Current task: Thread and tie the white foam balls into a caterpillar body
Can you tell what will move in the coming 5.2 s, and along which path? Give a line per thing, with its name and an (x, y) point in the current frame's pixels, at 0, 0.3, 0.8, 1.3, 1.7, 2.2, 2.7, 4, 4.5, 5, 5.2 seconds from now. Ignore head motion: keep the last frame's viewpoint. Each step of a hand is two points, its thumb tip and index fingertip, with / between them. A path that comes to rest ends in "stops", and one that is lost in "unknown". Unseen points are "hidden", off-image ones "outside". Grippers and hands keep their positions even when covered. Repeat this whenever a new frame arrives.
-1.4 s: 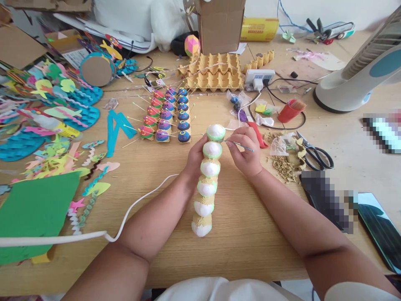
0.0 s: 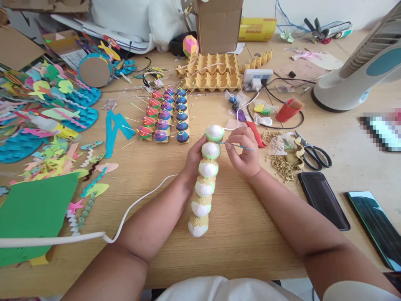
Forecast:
left hand: (206, 124)/(210, 145) (207, 125)/(211, 142) (208, 129)/(210, 139) (210, 132)/(211, 137) (208, 132)/(212, 137) (209, 133)/(212, 137) (210, 134)/(212, 139) (211, 132)/(211, 138) (209, 133)/(210, 138) (209, 134)/(210, 138) (206, 131)/(208, 141)

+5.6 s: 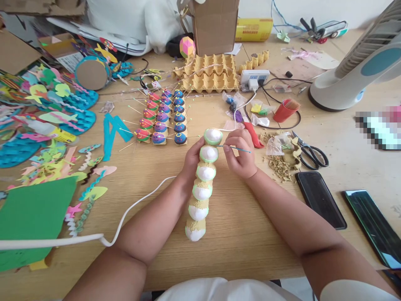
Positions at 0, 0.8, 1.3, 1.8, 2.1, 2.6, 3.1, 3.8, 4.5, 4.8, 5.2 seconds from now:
egg-carton strip with white and green balls: (204, 183) (203, 182) (215, 179) (220, 178) (229, 175) (231, 173) (230, 174) (227, 178) (222, 179) (222, 181) (222, 183)
thin blue sculpting tool: (236, 149) (237, 141) (238, 134) (236, 142) hidden hidden hidden (236, 143) (239, 143) (240, 142) hidden
left hand: (202, 130)/(208, 143) (200, 129)/(208, 145) (209, 131)/(213, 142) (210, 130)/(216, 137) (213, 133)/(215, 136) (208, 135)/(207, 141) (212, 132)/(209, 141) (208, 130)/(213, 137) (212, 132)/(214, 136) (209, 131)/(217, 136) (212, 132)/(218, 137)
right hand: (225, 145)/(224, 147) (227, 140)/(227, 144) (239, 124)/(235, 134) (222, 137)/(222, 138) (223, 135)/(223, 137) (227, 133)/(225, 134) (226, 133)/(227, 137) (220, 136)/(221, 138) (227, 134)/(221, 137) (226, 137)/(223, 137) (229, 135)/(223, 140)

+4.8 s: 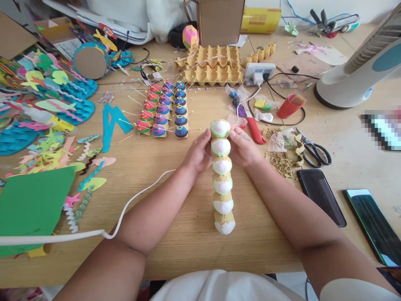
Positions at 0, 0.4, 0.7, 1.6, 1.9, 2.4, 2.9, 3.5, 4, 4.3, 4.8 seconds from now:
left hand: (212, 124)/(219, 129) (215, 125)/(220, 130) (214, 123)/(220, 130) (215, 123)/(218, 132) (205, 121)/(213, 133) (208, 125)/(210, 130) (208, 127)/(211, 130) (202, 129)/(204, 123) (206, 134)/(209, 126) (209, 136)/(211, 126) (217, 138)/(218, 124)
right hand: (229, 130)/(225, 131) (232, 128)/(226, 133) (230, 126)/(226, 135) (229, 120)/(222, 130) (236, 115)/(228, 124) unknown

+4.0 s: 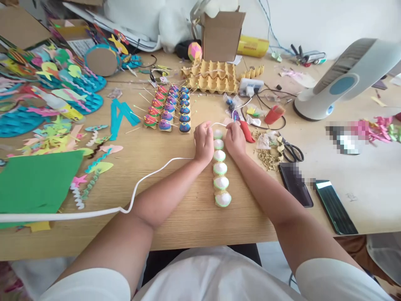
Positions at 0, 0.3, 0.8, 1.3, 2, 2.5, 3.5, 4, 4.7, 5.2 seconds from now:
small clear bag of yellow clay: (251, 110) (251, 110) hidden hidden hidden hidden (251, 110) hidden hidden (251, 137)
left hand: (208, 128)/(209, 124) (211, 130)/(212, 124) (218, 132)/(217, 123) (218, 127)/(209, 114) (202, 138)/(208, 132) (202, 136)/(206, 133) (205, 134)/(211, 134) stops
right hand: (229, 129)/(226, 129) (229, 131)/(224, 130) (233, 131)/(226, 129) (241, 132)/(234, 130) (246, 155)/(238, 153) (247, 156)/(242, 156) (254, 114)/(253, 109) (253, 113)/(251, 113) (263, 112)/(260, 109) (253, 131)/(258, 137)

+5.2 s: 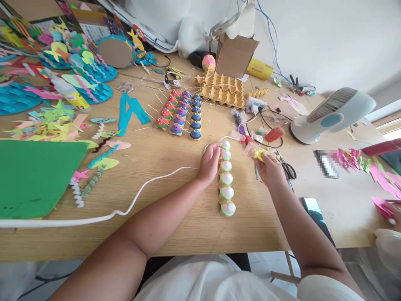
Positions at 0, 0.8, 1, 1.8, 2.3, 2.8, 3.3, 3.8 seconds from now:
small clear bag of yellow clay: (258, 154) (247, 153) (243, 157) (240, 161) (241, 160) (241, 161) (243, 160) (240, 163)
left hand: (219, 145)/(221, 145) (223, 149)/(221, 147) (227, 151)/(225, 155) (229, 160)/(229, 160) (229, 159)/(230, 158) (231, 160)/(228, 162) (230, 156)/(228, 156) (228, 156)/(228, 160)
right hand: (258, 148)/(262, 153) (251, 151)/(251, 154) (244, 157)/(246, 157) (243, 162)/(241, 160) (244, 161)/(244, 160) (242, 162)/(241, 161) (243, 162)/(246, 161) (243, 167)/(243, 169)

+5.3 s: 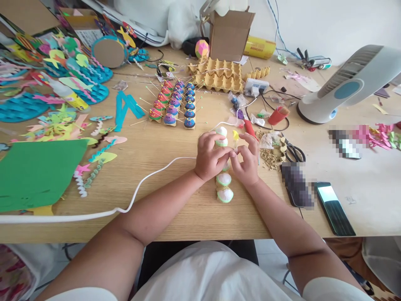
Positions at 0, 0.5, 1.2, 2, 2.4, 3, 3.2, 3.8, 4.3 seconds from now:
small clear bag of yellow clay: (235, 138) (236, 139) (236, 140) (237, 145) (237, 146) (238, 148) (238, 148) (237, 144) (237, 140)

